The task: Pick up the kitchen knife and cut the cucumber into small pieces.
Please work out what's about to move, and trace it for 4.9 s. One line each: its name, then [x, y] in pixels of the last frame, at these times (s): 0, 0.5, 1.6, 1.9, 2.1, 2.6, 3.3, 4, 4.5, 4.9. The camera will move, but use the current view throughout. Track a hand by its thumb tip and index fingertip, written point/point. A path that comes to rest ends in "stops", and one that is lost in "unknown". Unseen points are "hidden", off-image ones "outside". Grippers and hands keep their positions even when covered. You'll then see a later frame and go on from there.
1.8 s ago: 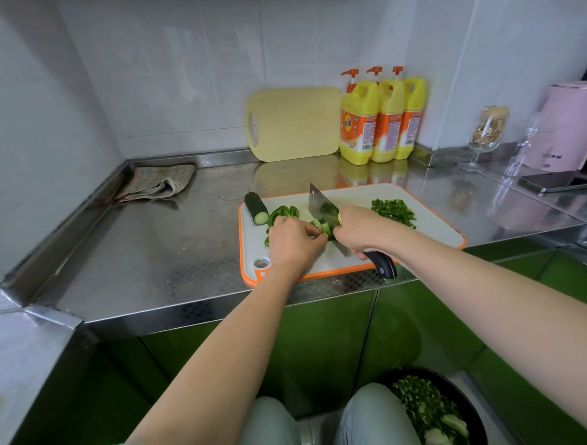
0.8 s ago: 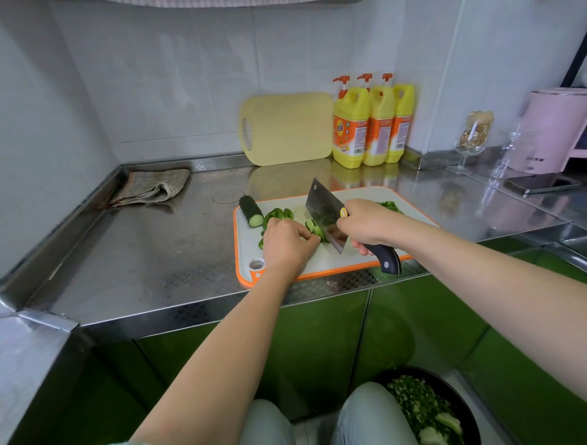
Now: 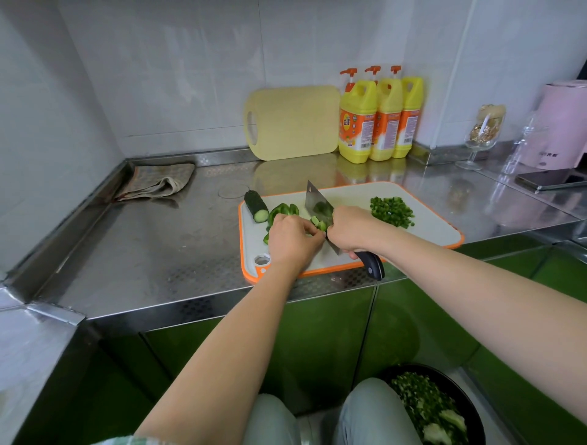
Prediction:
cleaver with black handle: [325, 215] [340, 215] [350, 219] [344, 221] [348, 218] [342, 225] [331, 224] [331, 215] [363, 204] [365, 216]
green pepper strips: [318, 225] [313, 228] [326, 234] [325, 236] [323, 237] [320, 237] [318, 238] [313, 238] [326, 236] [336, 227]
left hand: [320, 232]/[318, 237] [312, 235]/[310, 236] [329, 237]/[321, 225] [319, 237]/[318, 231] [311, 235]/[314, 229] [307, 232]/[313, 230] [315, 239]/[313, 232] [301, 230]/[302, 232] [317, 226]/[312, 222] [333, 226]/[332, 228]
right hand: [340, 235]/[341, 242] [357, 225]/[354, 232] [366, 227]/[364, 238] [359, 228]/[360, 241] [364, 223]/[366, 234] [359, 226]/[360, 236] [346, 242]/[346, 248] [349, 221]/[349, 226] [379, 211]/[378, 217] [381, 223]/[377, 231]

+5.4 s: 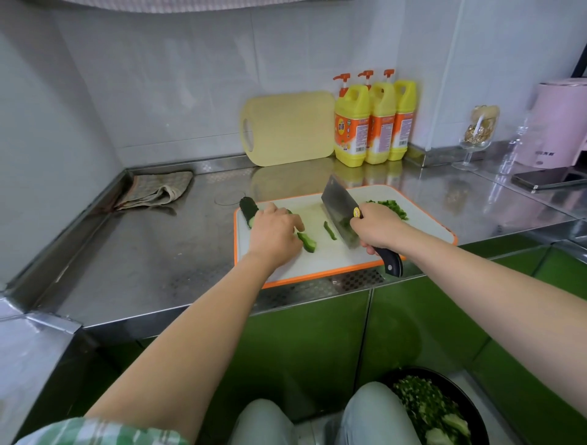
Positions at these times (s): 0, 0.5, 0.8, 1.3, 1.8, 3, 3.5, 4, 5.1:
cleaver with black handle: [346, 214] [337, 218] [331, 224] [326, 225] [334, 219] [326, 226] [324, 225] [320, 223] [361, 199]
green pepper strips: [306, 241] [321, 239] [320, 240] [322, 241] [315, 243] [316, 242] [318, 243] [319, 242] [326, 235]
left hand: [294, 233]/[301, 223] [309, 232]/[314, 228] [313, 236]/[313, 232] [314, 235]/[313, 238] [310, 235]/[309, 234] [315, 236]/[312, 235] [316, 236]/[315, 234] [316, 236]/[315, 236] [315, 240]/[338, 219]
right hand: [360, 221]/[358, 229] [353, 224]/[354, 231] [346, 227]/[349, 236] [342, 235]/[344, 245] [348, 225]/[348, 232] [339, 233]/[342, 247] [339, 246]/[339, 254] [334, 242]/[336, 246] [372, 212]/[371, 221]

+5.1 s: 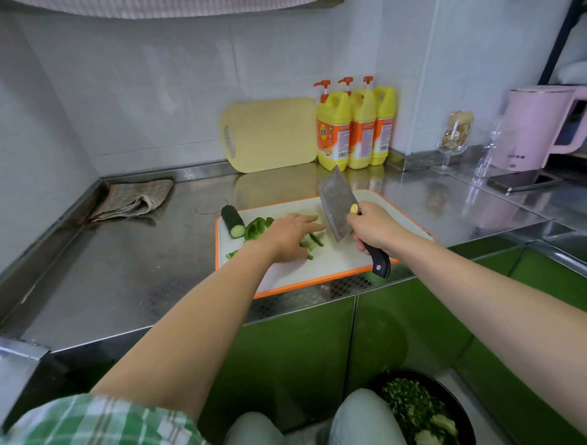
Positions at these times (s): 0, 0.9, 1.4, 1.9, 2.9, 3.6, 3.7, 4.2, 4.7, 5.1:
cleaver with black handle: [343, 206] [338, 226] [333, 227] [336, 219] [343, 223] [334, 231] [332, 229] [329, 224] [323, 227] [322, 218]
left hand: [298, 248]/[321, 225] [304, 241]/[300, 241] [308, 245]/[301, 236] [281, 232]/[286, 223] [301, 230]/[300, 234] [316, 246]/[311, 235] [318, 247]/[312, 233] [313, 242]/[310, 237] stops
right hand: [354, 218]/[353, 227] [353, 233]/[353, 240] [349, 233]/[350, 240] [352, 227]/[353, 233] [358, 231]/[358, 240] [349, 235]/[351, 241] [348, 233]/[349, 239] [343, 226]/[347, 234] [342, 243]/[341, 246] [339, 222]/[340, 230]

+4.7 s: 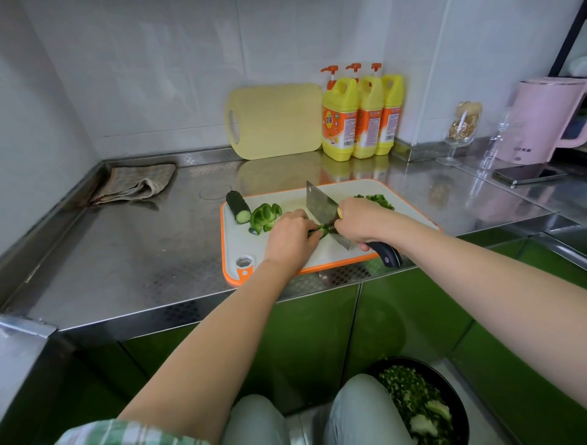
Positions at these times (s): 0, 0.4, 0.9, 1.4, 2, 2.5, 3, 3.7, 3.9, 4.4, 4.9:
cleaver with black handle: [330, 214] [331, 205] [326, 209] [327, 214] [325, 215] [329, 202] [323, 215] [322, 217] [321, 211] [316, 214] [317, 217]
left hand: [319, 230]/[316, 231] [320, 231]/[314, 228] [320, 231]/[314, 230] [319, 232]/[311, 231] [320, 230]/[313, 233] [320, 238]/[309, 223] [316, 235]/[311, 229] [308, 236]/[302, 247] [311, 234]/[307, 239] stops
right hand: [349, 230]/[348, 234] [348, 210]/[348, 217] [340, 216]/[341, 224] [344, 222]/[344, 231] [343, 224]/[344, 233] [344, 209]/[345, 215] [338, 223]/[339, 229] [340, 227]/[340, 234] [336, 218]/[337, 226] [334, 227]/[335, 232] [338, 226]/[338, 234]

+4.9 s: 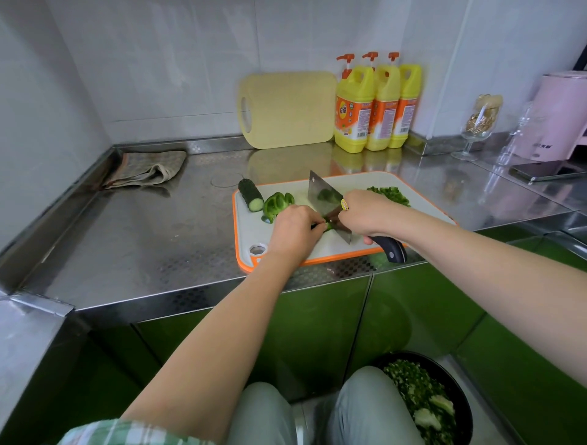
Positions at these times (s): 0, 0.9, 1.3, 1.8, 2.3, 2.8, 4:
left hand: [322, 225]/[321, 231] [323, 224]/[322, 223] [320, 229]/[310, 216] [315, 224]/[314, 225] [317, 221]/[315, 225] [310, 225]/[315, 225] [309, 226]/[314, 225]
right hand: [354, 216]/[353, 224] [351, 220]/[352, 227] [348, 227]/[349, 231] [350, 215]/[349, 223] [354, 216]/[353, 222] [349, 206]/[352, 213] [347, 217]/[347, 227]

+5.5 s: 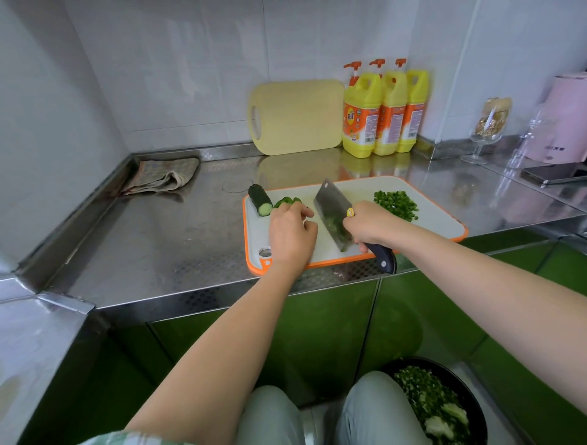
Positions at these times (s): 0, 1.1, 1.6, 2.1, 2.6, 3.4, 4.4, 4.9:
cleaver with black handle: [338, 216] [374, 205] [377, 203] [361, 204] [351, 208] [335, 204] [331, 214] [324, 208]
green pepper chunks: [286, 202] [299, 211] [310, 213] [312, 219] [310, 214] [314, 224] [316, 222] [293, 216]
left hand: [304, 224]/[308, 216] [282, 210]/[290, 199] [295, 212]/[300, 201] [297, 217]/[300, 208] [299, 215]/[299, 224] [305, 223]/[300, 224] [299, 222]/[298, 226] [283, 216]/[285, 216]
right hand: [355, 225]/[354, 235] [388, 214]/[387, 220] [391, 212]/[386, 216] [380, 215]/[379, 218] [367, 215]/[365, 222] [352, 210]/[358, 215] [349, 216]/[350, 229] [338, 215]/[339, 222]

